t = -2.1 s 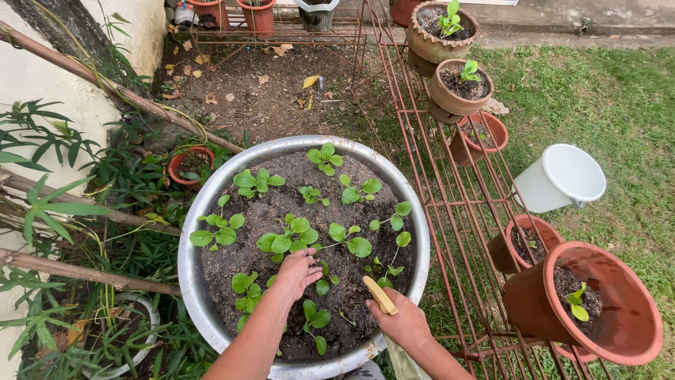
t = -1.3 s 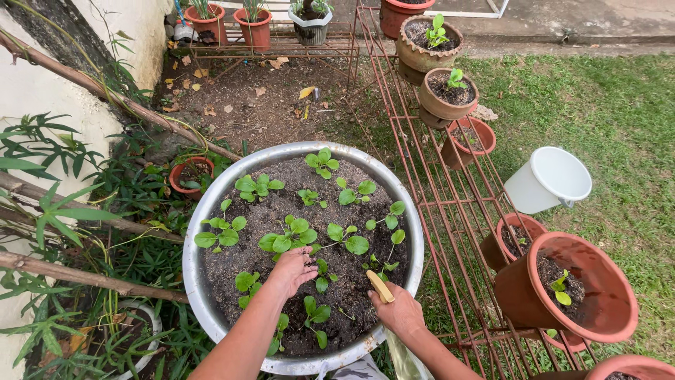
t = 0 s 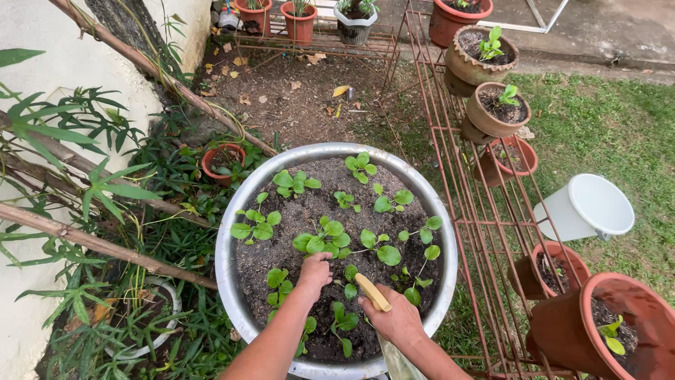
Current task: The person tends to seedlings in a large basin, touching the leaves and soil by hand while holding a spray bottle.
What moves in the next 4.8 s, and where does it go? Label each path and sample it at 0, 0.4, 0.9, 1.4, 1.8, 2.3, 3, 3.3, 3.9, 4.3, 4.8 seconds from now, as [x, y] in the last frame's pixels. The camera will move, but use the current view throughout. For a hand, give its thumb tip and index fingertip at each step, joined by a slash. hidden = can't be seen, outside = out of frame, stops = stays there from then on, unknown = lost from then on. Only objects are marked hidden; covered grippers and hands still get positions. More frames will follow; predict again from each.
clear spray bottle with yellow nozzle: [380, 302] [365, 289] [341, 286] [348, 283] [354, 281] [362, 288] [372, 280] [372, 277] [370, 274] [364, 269] [364, 270]
left hand: [327, 264]/[332, 255] [307, 248]/[295, 243] [306, 243]/[299, 240] [310, 239]/[308, 246] [309, 244]/[309, 243] [329, 249]/[331, 251] [342, 247]/[347, 252] [342, 244]/[350, 245] [337, 249]/[347, 248] [322, 254]/[328, 257] [308, 245]/[305, 247]
right hand: [361, 301]/[371, 300] [348, 289]/[357, 288] [325, 286]/[336, 288] [332, 282]/[342, 282] [336, 278]/[347, 274] [344, 288]/[355, 287] [355, 275]/[367, 272] [355, 274]/[367, 276] [353, 271]/[365, 268] [347, 266]/[358, 265] [347, 266]/[357, 264]

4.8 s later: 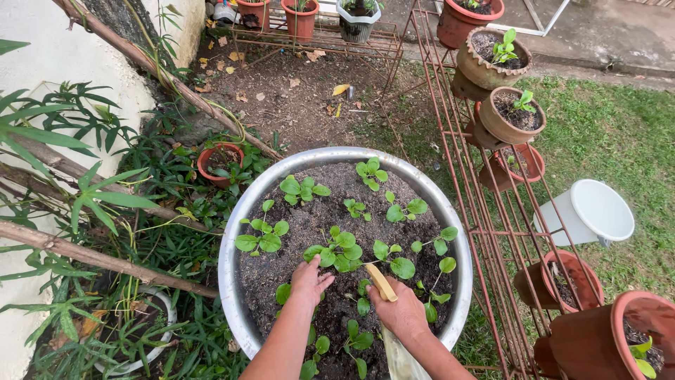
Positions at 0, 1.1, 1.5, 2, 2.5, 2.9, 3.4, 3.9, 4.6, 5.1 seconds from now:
clear spray bottle with yellow nozzle: [386, 290] [360, 306] [373, 290] [335, 287] [302, 285] [301, 277] [311, 278] [314, 286] [311, 286] [295, 283]
left hand: [317, 257]/[313, 258] [313, 259]/[313, 260] [312, 257]/[309, 257] [268, 252]/[254, 252] [253, 238]/[252, 240] [255, 240]/[253, 240] [257, 240]/[252, 244] [275, 246]/[268, 246] [272, 251]/[266, 247] [253, 238]/[246, 239]
right hand: [369, 287]/[377, 283] [341, 307]/[353, 308] [355, 286]/[366, 280] [313, 287]/[325, 282] [282, 288]/[293, 287] [282, 277]/[294, 275] [291, 278]/[304, 272] [294, 289]/[307, 285] [292, 288]/[305, 283] [274, 284]/[287, 286]

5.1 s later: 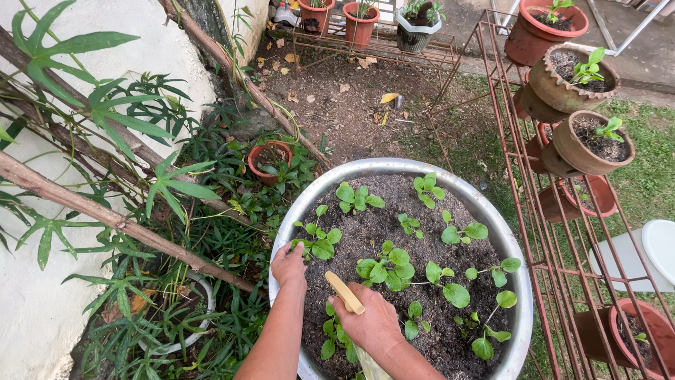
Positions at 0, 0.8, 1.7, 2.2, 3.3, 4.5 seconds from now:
clear spray bottle with yellow nozzle: [352, 302] [367, 289] [382, 299] [384, 304] [507, 365] [513, 362]
left hand: [302, 243]/[293, 243] [303, 236]/[306, 223] [325, 239]/[326, 223] [339, 239]/[342, 224] [441, 281]/[440, 263] [454, 284]/[444, 273]
right hand: [332, 301]/[343, 302] [349, 287]/[358, 283] [362, 296]/[372, 297] [363, 297]/[371, 295] [488, 354]/[492, 359] [497, 353]/[498, 358]

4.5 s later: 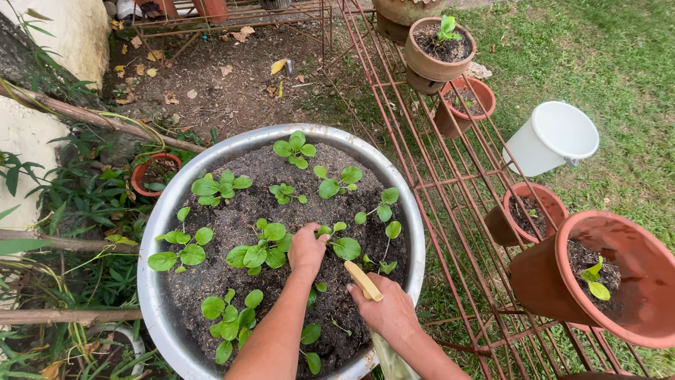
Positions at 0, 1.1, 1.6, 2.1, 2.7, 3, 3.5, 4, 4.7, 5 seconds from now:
clear spray bottle with yellow nozzle: [370, 289] [392, 289] [389, 289] [387, 288] [386, 286] [382, 289] [365, 288] [321, 273] [329, 224] [331, 207]
left hand: [327, 235]/[318, 227] [345, 247]/[340, 246] [343, 243]/[345, 243] [347, 245]/[348, 241] [345, 239]/[348, 241] [340, 243]/[347, 244] [290, 244]/[295, 239] [267, 233]/[264, 214] [280, 199]/[279, 202] [285, 197]/[281, 175]
right hand: [350, 287]/[360, 291] [372, 286]/[382, 290] [370, 287]/[380, 289] [367, 285]/[377, 286] [365, 282]/[377, 278] [362, 289]/[373, 285] [335, 285]/[337, 270] [295, 278]/[304, 268] [305, 228]/[326, 222] [309, 210]/[326, 204]

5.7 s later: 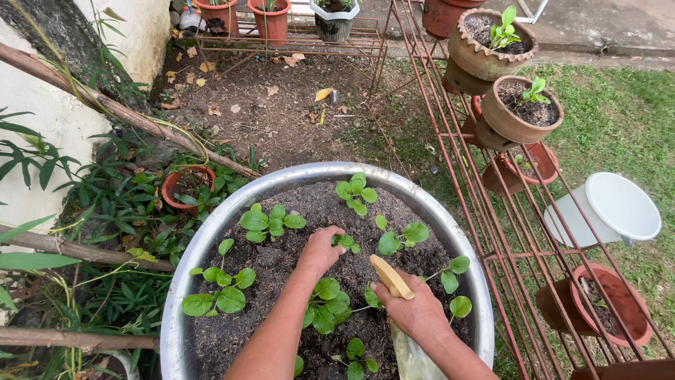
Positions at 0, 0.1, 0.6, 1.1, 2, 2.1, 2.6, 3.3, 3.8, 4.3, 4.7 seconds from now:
clear spray bottle with yellow nozzle: [399, 286] [396, 287] [387, 288] [389, 289] [389, 282] [389, 282] [394, 287] [392, 298] [387, 294] stops
left hand: [345, 251]/[344, 233] [347, 244]/[345, 231] [334, 235]/[333, 230] [328, 237]/[334, 229] [349, 244]/[344, 238] [348, 244]/[342, 239] [357, 236]/[356, 228] [327, 241]/[336, 230] [335, 241]/[338, 231] stops
right hand: [373, 287]/[385, 278] [371, 288]/[389, 278] [361, 288]/[375, 281] [363, 289]/[375, 279] [366, 282]/[389, 276] [368, 283]/[386, 277] [374, 288]/[394, 281] [369, 299]/[380, 294] [366, 294]/[387, 290] stops

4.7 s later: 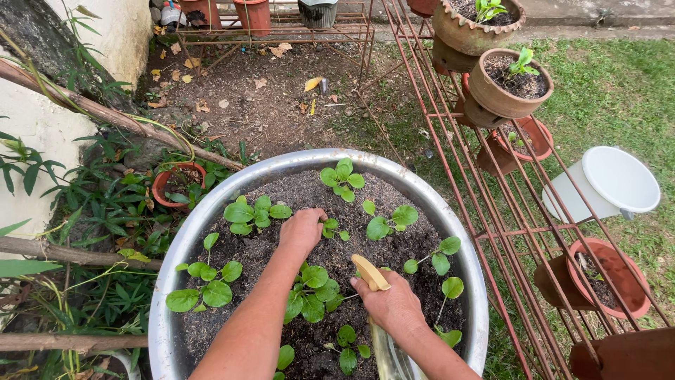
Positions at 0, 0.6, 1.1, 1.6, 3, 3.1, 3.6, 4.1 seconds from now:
clear spray bottle with yellow nozzle: [376, 280] [381, 285] [417, 283] [448, 278] [451, 259] [453, 258] [447, 263] [446, 261]
left hand: [321, 227]/[324, 219] [323, 229]/[325, 218] [378, 243]/[382, 235] [387, 225]/[384, 223] [389, 217]/[379, 203] [378, 217]/[365, 204] [378, 223]/[371, 220] [381, 223]/[377, 217]
right hand: [353, 281]/[379, 276] [358, 287]/[379, 284] [394, 285]/[415, 284] [423, 278]/[437, 271] [432, 261]/[438, 264] [432, 257]/[440, 254] [430, 265]/[439, 260] [429, 262]/[439, 259]

